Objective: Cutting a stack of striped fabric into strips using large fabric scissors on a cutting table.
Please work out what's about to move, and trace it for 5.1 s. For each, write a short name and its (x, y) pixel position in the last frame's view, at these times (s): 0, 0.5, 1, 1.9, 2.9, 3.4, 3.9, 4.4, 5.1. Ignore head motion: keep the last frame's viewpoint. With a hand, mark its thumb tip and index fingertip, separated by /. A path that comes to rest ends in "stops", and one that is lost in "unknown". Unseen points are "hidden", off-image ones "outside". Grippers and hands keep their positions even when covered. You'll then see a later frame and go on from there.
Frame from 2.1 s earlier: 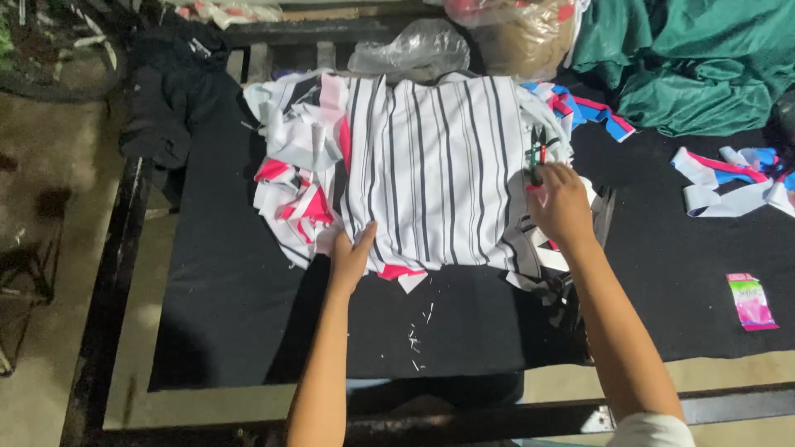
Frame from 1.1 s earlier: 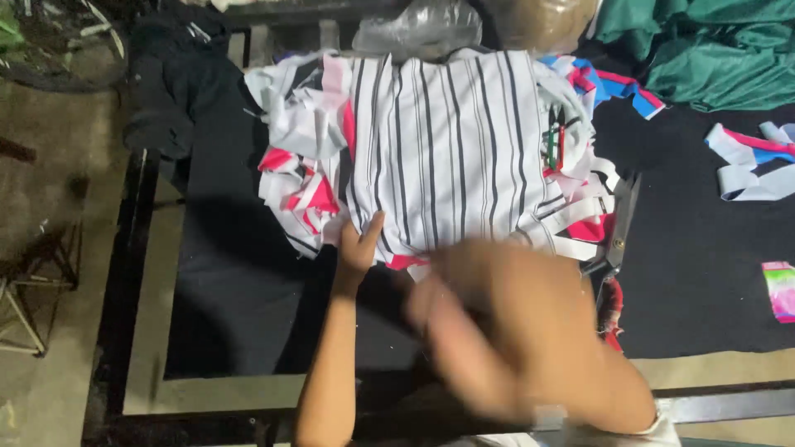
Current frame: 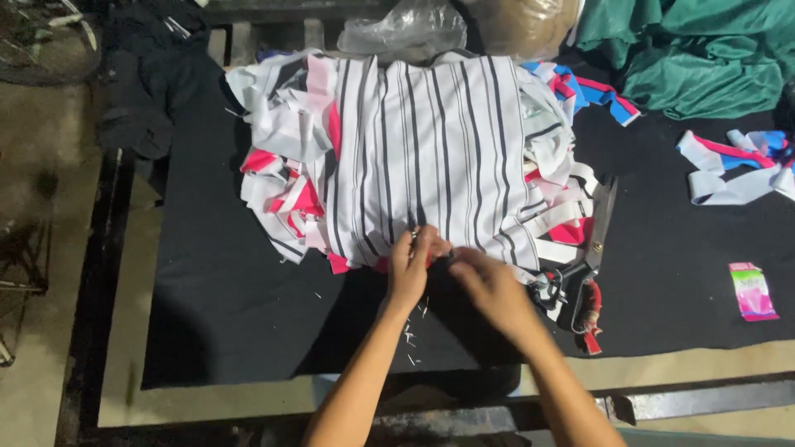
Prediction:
small green and red thread snips: (416, 241) (396, 220) (391, 217) (418, 223) (413, 218) (428, 228) (436, 230) (438, 231) (442, 226)
blue, pink and white fabric strip: (586, 92) (586, 92) (567, 85) (527, 209) (532, 212) (533, 214) (543, 214) (554, 212) (577, 200)
left hand: (432, 227)/(438, 235) (408, 221)/(413, 225) (407, 219)/(412, 221) (425, 231)/(426, 222) (422, 227)/(420, 220) (438, 236)/(438, 229) (443, 240)/(443, 232) (443, 242)/(445, 242) (438, 238)/(441, 228)
right hand: (455, 261)/(455, 255) (598, 139)/(604, 128) (607, 122)/(606, 113) (450, 234)/(441, 219) (442, 245)/(444, 233) (458, 226)/(457, 225) (454, 227)/(451, 222) (451, 230)/(447, 229) (506, 211)/(504, 222)

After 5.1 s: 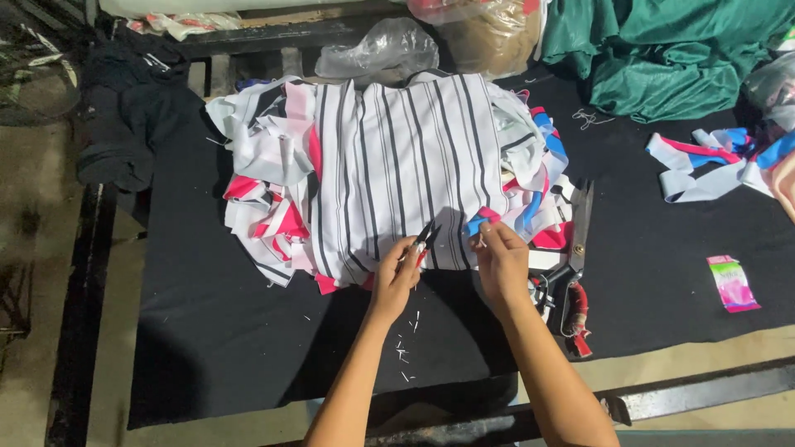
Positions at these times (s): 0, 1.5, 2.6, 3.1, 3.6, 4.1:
blue, pink and white fabric strip: (532, 209) (519, 222) (513, 220) (505, 221) (500, 219) (493, 222)
left hand: (418, 253)/(421, 243) (411, 247)/(416, 243) (409, 250)/(415, 249) (414, 251)/(420, 256) (413, 250)/(413, 260) (414, 250)/(415, 261)
right hand: (482, 222)/(481, 234) (448, 243)/(441, 246) (457, 242)/(453, 246) (447, 248)/(443, 250) (454, 244)/(454, 232) (438, 250)/(437, 249)

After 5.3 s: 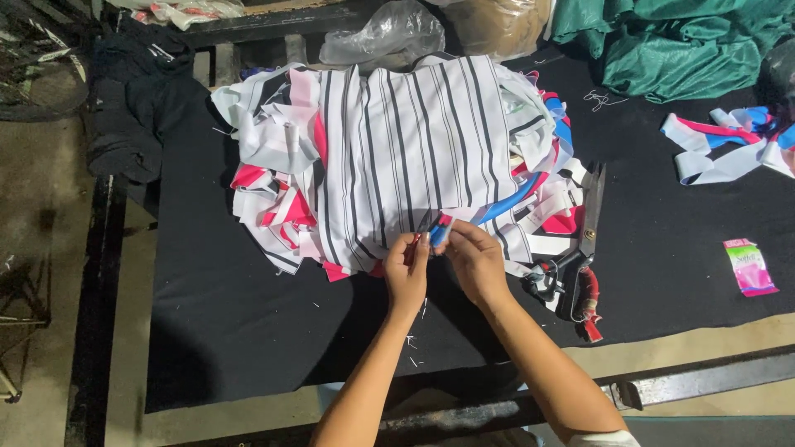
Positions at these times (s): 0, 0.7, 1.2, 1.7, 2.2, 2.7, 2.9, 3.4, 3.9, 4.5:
small green and red thread snips: (421, 232) (426, 241) (441, 240) (431, 241) (417, 232) (419, 231) (429, 231) (432, 248) (432, 234) (426, 245)
blue, pink and white fabric strip: (504, 205) (504, 205) (511, 205) (526, 191) (516, 199) (507, 205) (508, 204) (512, 204) (525, 193) (518, 203)
left hand: (426, 236)/(427, 247) (433, 244)/(433, 259) (443, 243)/(445, 260) (422, 236)/(427, 236) (413, 228)/(420, 232) (423, 234)/(423, 240) (430, 240)/(428, 244) (441, 243)/(441, 245) (429, 239)/(429, 241) (421, 233)/(428, 235)
right hand: (449, 234)/(442, 221) (443, 234)/(439, 238) (460, 226)/(458, 233) (500, 205)/(498, 218) (471, 223)/(465, 231) (454, 232)/(445, 245) (447, 234)/(441, 248) (457, 224)/(456, 237) (491, 206)/(485, 205) (451, 230)/(450, 226)

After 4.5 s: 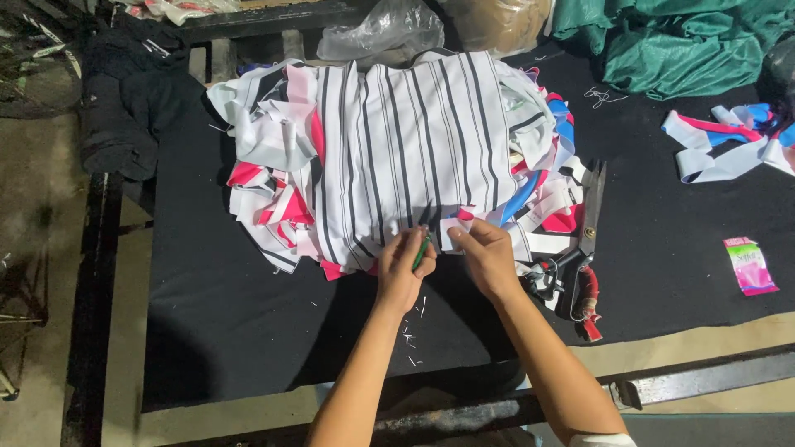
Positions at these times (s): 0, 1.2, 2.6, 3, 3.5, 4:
small green and red thread snips: (424, 243) (445, 245) (432, 241) (432, 236) (428, 233) (439, 243)
left hand: (419, 231)/(426, 233) (443, 251)/(447, 256) (430, 243)/(437, 249) (425, 240)/(433, 245) (421, 238)/(429, 245) (428, 240)/(439, 256)
right hand: (450, 228)/(448, 223) (487, 207)/(487, 212) (448, 237)/(456, 237) (458, 232)/(444, 221) (458, 233)/(441, 221) (465, 230)/(457, 214)

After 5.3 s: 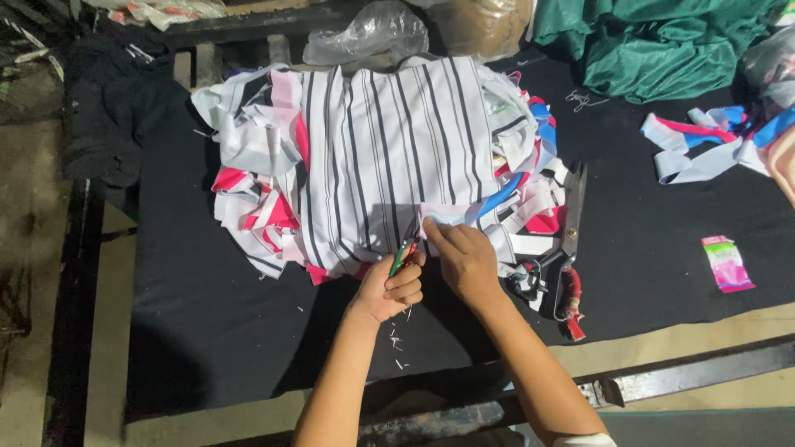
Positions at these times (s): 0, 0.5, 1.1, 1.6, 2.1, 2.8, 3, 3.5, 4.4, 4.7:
small green and red thread snips: (405, 250) (401, 253) (399, 229) (419, 243) (411, 244) (406, 242) (424, 247) (413, 239) (421, 244) (434, 251)
left hand: (409, 248)/(422, 260) (406, 252)/(415, 266) (393, 235)/(403, 239) (419, 247)/(424, 246) (414, 247)/(420, 251) (408, 245)/(416, 251) (416, 247)/(424, 252) (403, 242)/(411, 242) (420, 248)/(427, 248) (430, 250)/(435, 252)
right hand: (440, 237)/(423, 225) (456, 233)/(444, 214) (448, 227)/(446, 218) (431, 242)/(430, 230) (430, 244)/(418, 227) (423, 248)/(412, 231) (441, 233)/(431, 222) (475, 210)/(461, 214) (434, 231)/(430, 235) (452, 215)/(451, 215)

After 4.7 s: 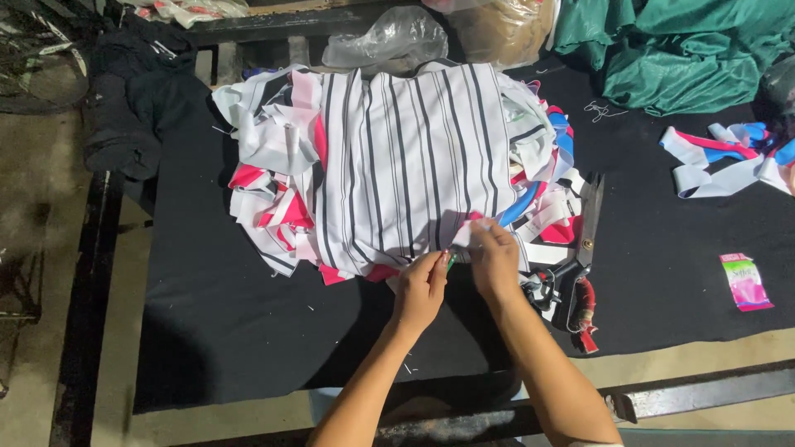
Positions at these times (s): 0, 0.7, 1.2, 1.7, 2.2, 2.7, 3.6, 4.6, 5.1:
small green and red thread snips: (448, 258) (433, 241) (438, 250) (541, 200) (598, 188) hidden hidden hidden hidden
blue, pink and white fabric strip: (518, 206) (595, 96) (587, 116) stops
white fabric piece with black stripes: (412, 161) (412, 161) (412, 161) (412, 161) (412, 161) (412, 161) (411, 170) (421, 45) (398, 120)
left hand: (445, 257)/(449, 259) (424, 249)/(430, 242) (438, 250)/(431, 253) (417, 242)/(418, 236) (398, 241)/(400, 235) (341, 237)/(312, 228) (347, 234)/(349, 238) (323, 43)/(321, 46) (346, 149)/(353, 145)
right hand: (468, 222)/(467, 223) (595, 121)/(612, 104) (442, 276)/(442, 285) (544, 192)/(537, 197) (584, 193)/(589, 203) (572, 248)/(594, 250) (488, 250)/(498, 236) (542, 33)/(545, 31) (535, 125)/(523, 131)

